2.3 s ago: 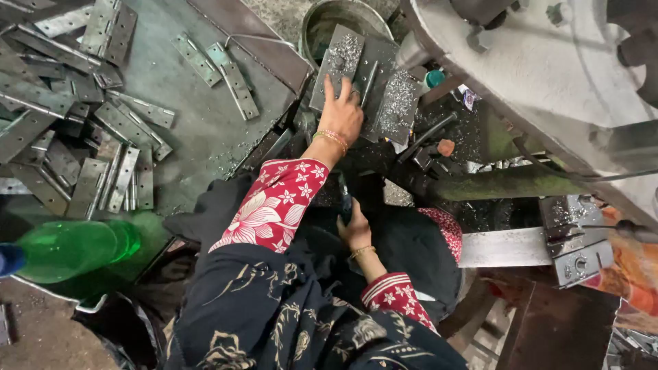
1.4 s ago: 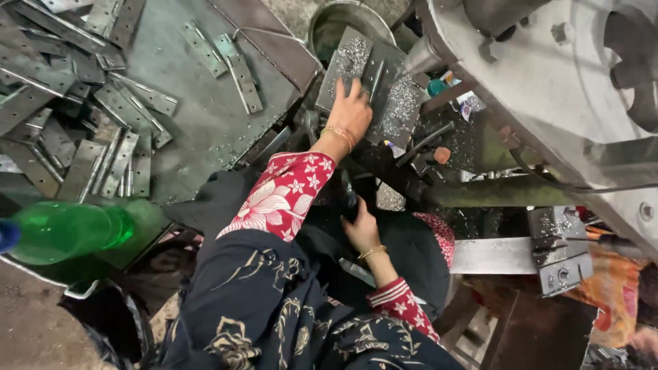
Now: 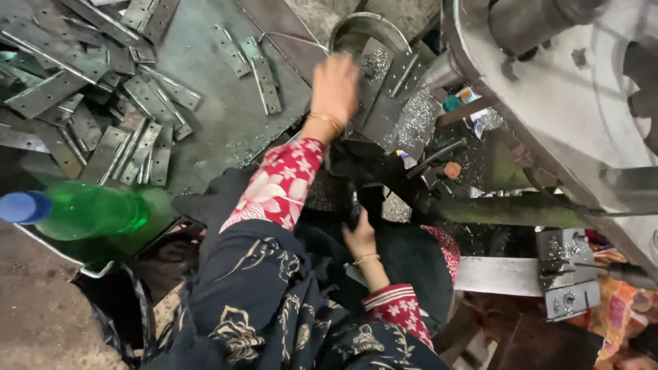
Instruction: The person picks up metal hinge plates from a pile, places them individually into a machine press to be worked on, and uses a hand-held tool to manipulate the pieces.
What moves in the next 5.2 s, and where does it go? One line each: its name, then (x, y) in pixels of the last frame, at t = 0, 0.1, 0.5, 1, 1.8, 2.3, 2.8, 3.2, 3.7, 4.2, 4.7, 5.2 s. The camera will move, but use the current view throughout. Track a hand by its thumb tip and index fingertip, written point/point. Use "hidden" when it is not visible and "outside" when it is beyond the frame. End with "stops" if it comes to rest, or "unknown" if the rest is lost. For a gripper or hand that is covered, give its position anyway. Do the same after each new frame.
steel hinge plate: (265, 85) (265, 85) (261, 74) (258, 75) (277, 54) (386, 121) (376, 119) (396, 94) (393, 87) (407, 87) (377, 89) (392, 89)
bent metal lever with dark grip: (352, 206) (356, 202) (354, 198) (357, 192) (349, 191) (352, 200) (351, 200) (345, 211) (350, 199) (355, 208) (334, 203) (349, 200)
left hand: (351, 83)/(353, 69) (313, 70)/(310, 48) (262, 94)/(243, 72) (260, 88)/(236, 67) (256, 68)/(250, 36) (358, 125)/(363, 99) (352, 148)/(354, 140) (361, 132)/(362, 126) (360, 122)/(358, 115) (371, 123)/(371, 116) (345, 105)/(354, 91) (357, 110)/(355, 104)
right hand: (343, 222)/(358, 203) (349, 219)/(364, 199) (349, 217)/(364, 196) (352, 212)/(368, 193) (345, 212)/(359, 193) (346, 218)/(365, 196) (345, 219)/(364, 197) (338, 223)/(356, 205) (343, 218)/(361, 197) (345, 219)/(365, 202) (328, 217)/(345, 198) (347, 221)/(361, 201)

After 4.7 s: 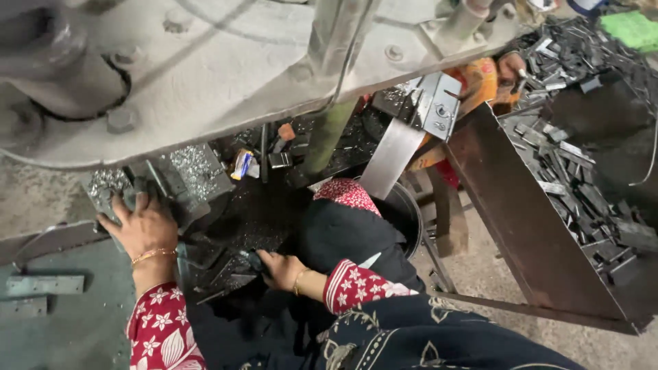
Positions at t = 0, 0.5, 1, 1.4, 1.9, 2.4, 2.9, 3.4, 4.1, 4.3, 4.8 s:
steel hinge plate: (156, 180) (170, 163) (172, 147) (173, 137) (163, 146) (185, 169) (181, 164) (179, 153) (199, 182) (193, 183) (206, 180)
bent metal lever with dark grip: (256, 262) (259, 251) (270, 254) (272, 251) (264, 248) (264, 243) (265, 244) (275, 252) (265, 237) (263, 237) (242, 232)
left hand: (160, 208)/(155, 190) (174, 199)/(171, 194) (184, 185)/(176, 176) (182, 172)/(174, 164) (185, 185)/(175, 176) (209, 214)/(198, 204) (204, 192)/(186, 186) (202, 184)/(181, 172) (211, 219)/(206, 212) (205, 213)/(199, 204) (174, 189)/(172, 180)
right hand: (264, 276)/(258, 248) (275, 265)/(269, 239) (277, 269)/(271, 240) (278, 265)/(274, 239) (276, 262)/(269, 234) (273, 256)/(267, 226) (276, 259)/(269, 228) (277, 262)/(271, 238) (274, 252)/(267, 222) (270, 252)/(266, 221) (242, 183)/(244, 173)

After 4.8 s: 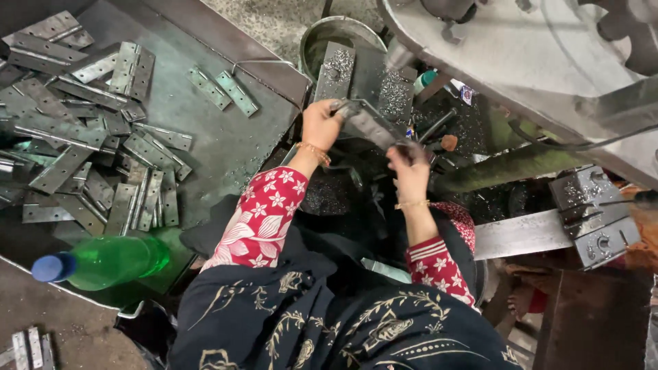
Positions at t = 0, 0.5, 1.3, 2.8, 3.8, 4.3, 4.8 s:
steel hinge plate: (370, 125) (356, 121) (356, 108) (355, 96) (355, 84) (358, 76) (361, 71)
bent metal lever with dark grip: (357, 183) (357, 183) (349, 214) (350, 216) (353, 213) (355, 212) (347, 218)
left hand: (348, 113)/(352, 107) (341, 138)/(344, 124) (342, 143)/(341, 134) (346, 131)/(342, 122) (346, 129)/(344, 121) (348, 131)/(345, 119) (346, 119)/(344, 110)
right hand: (390, 149)/(396, 143) (364, 159)/(368, 142) (345, 230)/(356, 210) (343, 228)/(355, 207) (347, 226)/(356, 204) (349, 224)/(359, 202) (341, 229)/(352, 210)

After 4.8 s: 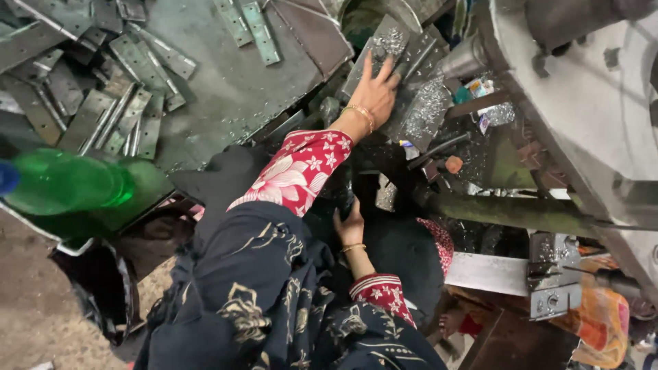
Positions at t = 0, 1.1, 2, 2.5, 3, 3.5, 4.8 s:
steel hinge plate: (261, 33) (255, 13) (267, 56) (330, 39) (391, 105) (389, 95) (407, 76)
bent metal lever with dark grip: (344, 200) (360, 189) (359, 192) (355, 191) (356, 191) (347, 195) (352, 199)
left hand: (388, 103)/(387, 93) (264, 47)/(261, 35) (257, 69)/(253, 51) (325, 51)/(329, 17) (384, 154)/(398, 143) (360, 126)/(361, 118) (385, 102)/(382, 97)
right hand: (336, 210)/(352, 194) (352, 203)/(368, 184) (352, 205)/(368, 186) (347, 204)/(366, 185) (347, 206)/(369, 185) (338, 210)/(358, 192) (345, 213)/(363, 193)

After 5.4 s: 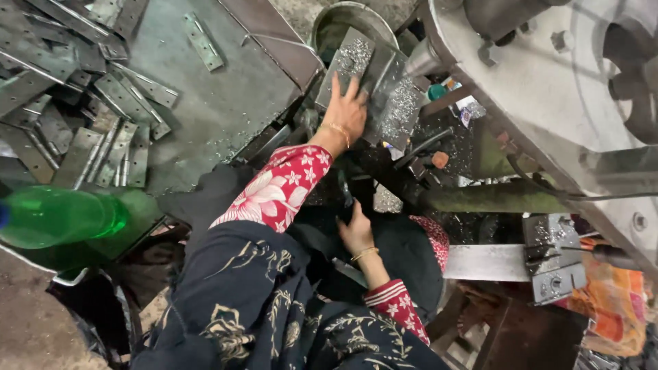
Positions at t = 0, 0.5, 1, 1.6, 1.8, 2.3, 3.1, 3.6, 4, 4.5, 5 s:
steel hinge plate: (383, 77) (388, 63) (373, 89) (368, 115) (381, 125) (389, 127) (366, 104) (371, 107) (375, 105) (362, 91) (376, 89)
bent metal lever with dark grip: (345, 205) (337, 207) (347, 202) (345, 203) (354, 199) (352, 201) (349, 204) (336, 214) (341, 212) (342, 197) (338, 207)
left hand: (363, 118)/(361, 107) (366, 99)/(363, 92) (350, 131)/(348, 125) (344, 141)/(347, 132) (367, 132)/(375, 119) (357, 110)/(365, 97) (334, 136)/(343, 121) (342, 133)/(347, 122) (346, 133)/(347, 124) (330, 118)/(331, 101) (344, 118)/(342, 107)
right hand: (339, 217)/(353, 196) (329, 218)/(345, 200) (339, 215)/(354, 194) (337, 218)/(354, 199) (347, 206)/(366, 190) (395, 153)/(409, 143) (341, 232)/(363, 208) (328, 233)/(348, 215) (335, 238)/(355, 218) (332, 234)/(349, 207) (333, 240)/(350, 213)

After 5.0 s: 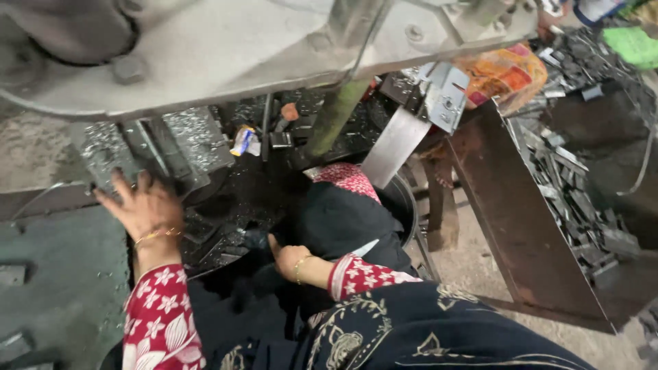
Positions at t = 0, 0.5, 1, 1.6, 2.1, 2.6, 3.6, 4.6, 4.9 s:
steel hinge plate: (154, 149) (145, 149) (137, 130) (118, 141) stops
steel hinge plate: (12, 275) (12, 275) (12, 275) (12, 275) outside (53, 283) (126, 240) (166, 169) (161, 165)
left hand: (166, 190)/(158, 183) (167, 181)/(159, 174) (174, 174)/(168, 169) (73, 214)/(50, 203) (39, 251)/(4, 261) (86, 286)/(33, 293) (123, 242)/(103, 228) (187, 204)/(182, 200) (188, 204)/(182, 199)
right hand: (280, 263)/(271, 231) (279, 266)/(275, 236) (283, 259)/(277, 227) (276, 263)/(272, 233) (267, 257)/(266, 225) (273, 270)/(270, 237) (268, 272)/(265, 238) (278, 266)/(273, 234) (276, 267)/(274, 236)

